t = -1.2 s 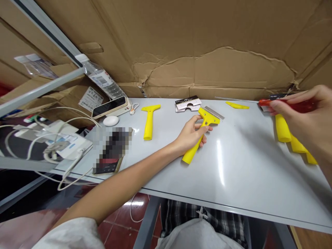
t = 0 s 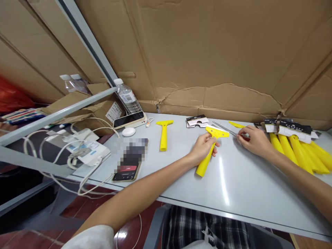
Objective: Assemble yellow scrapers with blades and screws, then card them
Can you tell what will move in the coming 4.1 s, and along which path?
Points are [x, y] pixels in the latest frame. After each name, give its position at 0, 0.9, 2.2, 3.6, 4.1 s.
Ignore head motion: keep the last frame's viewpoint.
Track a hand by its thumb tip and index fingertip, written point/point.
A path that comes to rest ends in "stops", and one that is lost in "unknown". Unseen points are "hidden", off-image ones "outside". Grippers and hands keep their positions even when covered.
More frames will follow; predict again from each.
yellow scraper: [210, 149] [207, 149] [204, 131] [223, 151] [225, 150]
black and white packaging card: [197, 120] [198, 116] [226, 138] [221, 137] [217, 129]
left hand: [216, 139]/[218, 139] [215, 136]/[213, 136] [204, 120]/[200, 122] [209, 124]/[212, 126] [221, 136]/[214, 126]
right hand: [239, 137]/[240, 136] [204, 118]/[209, 119] [236, 140]/[238, 140] [232, 137]/[231, 139] [226, 143]/[231, 129]

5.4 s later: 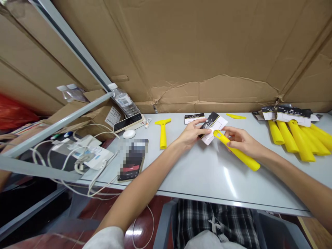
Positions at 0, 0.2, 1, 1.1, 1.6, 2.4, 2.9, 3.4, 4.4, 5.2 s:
yellow scraper: [229, 145] [227, 149] [224, 160] [224, 159] [220, 159] [218, 156] [218, 156] [220, 163] [274, 136] [268, 129]
black and white packaging card: [213, 128] [214, 129] [215, 139] [215, 139] [219, 137] [216, 136] [216, 136] [216, 136] [262, 114] [263, 114]
left hand: [214, 132]/[208, 119] [214, 131]/[209, 120] [212, 142]/[219, 133] [213, 141]/[219, 133] [217, 139]/[220, 137] [201, 157]/[200, 144] [200, 160]/[199, 147] stops
right hand: [225, 145]/[218, 131] [221, 143]/[217, 141] [222, 147]/[217, 139] [223, 145]/[218, 139] [225, 143]/[221, 138] [235, 156]/[233, 143] [235, 162]/[233, 145] [214, 148]/[218, 143] [263, 121]/[264, 117] [242, 117]/[242, 114]

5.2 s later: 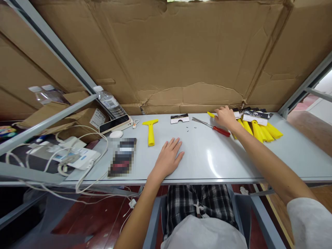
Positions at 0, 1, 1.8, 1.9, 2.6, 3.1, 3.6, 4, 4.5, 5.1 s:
yellow scraper: [151, 132] [176, 142] [183, 147] [183, 147] [183, 147] [183, 148] [184, 152] [197, 136] [193, 133] [189, 144]
small yellow clamp plate: [212, 114] [203, 120] [206, 119] [204, 119] [202, 116] stops
left hand: [182, 152]/[183, 143] [174, 146]/[175, 139] [178, 121]/[174, 122] [178, 122]/[175, 124] [181, 121]/[180, 127] [186, 131]/[183, 131] [187, 137]/[183, 134] [187, 128]/[186, 120] [183, 117]/[183, 118] [192, 129]/[188, 123]
right hand: [218, 116]/[218, 114] [205, 129]/[204, 128] [212, 125]/[212, 123] [210, 126]/[209, 123] [209, 126]/[206, 126] [207, 127]/[204, 123] [207, 127]/[205, 124] [206, 127]/[208, 130] [206, 128]/[205, 129] [205, 127]/[205, 127]

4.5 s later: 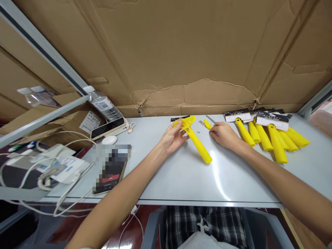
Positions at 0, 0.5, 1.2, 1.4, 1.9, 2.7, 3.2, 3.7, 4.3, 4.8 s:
yellow scraper: [196, 141] [192, 154] [194, 157] [193, 157] [193, 158] [194, 159] [194, 159] [198, 162] [198, 168] [199, 168]
metal scraper blade: [203, 124] [203, 124] [205, 126] [204, 128] [203, 131] [197, 132] [198, 134] [204, 150] [205, 147] [205, 146]
left hand: [184, 121]/[184, 122] [195, 135]/[191, 127] [199, 140]/[193, 131] [199, 140]/[193, 131] [200, 141]/[194, 132] [200, 134]/[198, 137] [199, 134]/[198, 135] [200, 138]/[200, 135] [205, 143]/[202, 146] [206, 143]/[201, 146]
right hand: [212, 132]/[210, 133] [211, 132]/[211, 131] [212, 132]/[211, 133] [213, 133]/[213, 136] [215, 134]/[211, 128] [205, 139]/[202, 137] [206, 140]/[204, 138] [211, 130]/[207, 130] [203, 139]/[200, 130] [203, 139]/[200, 131]

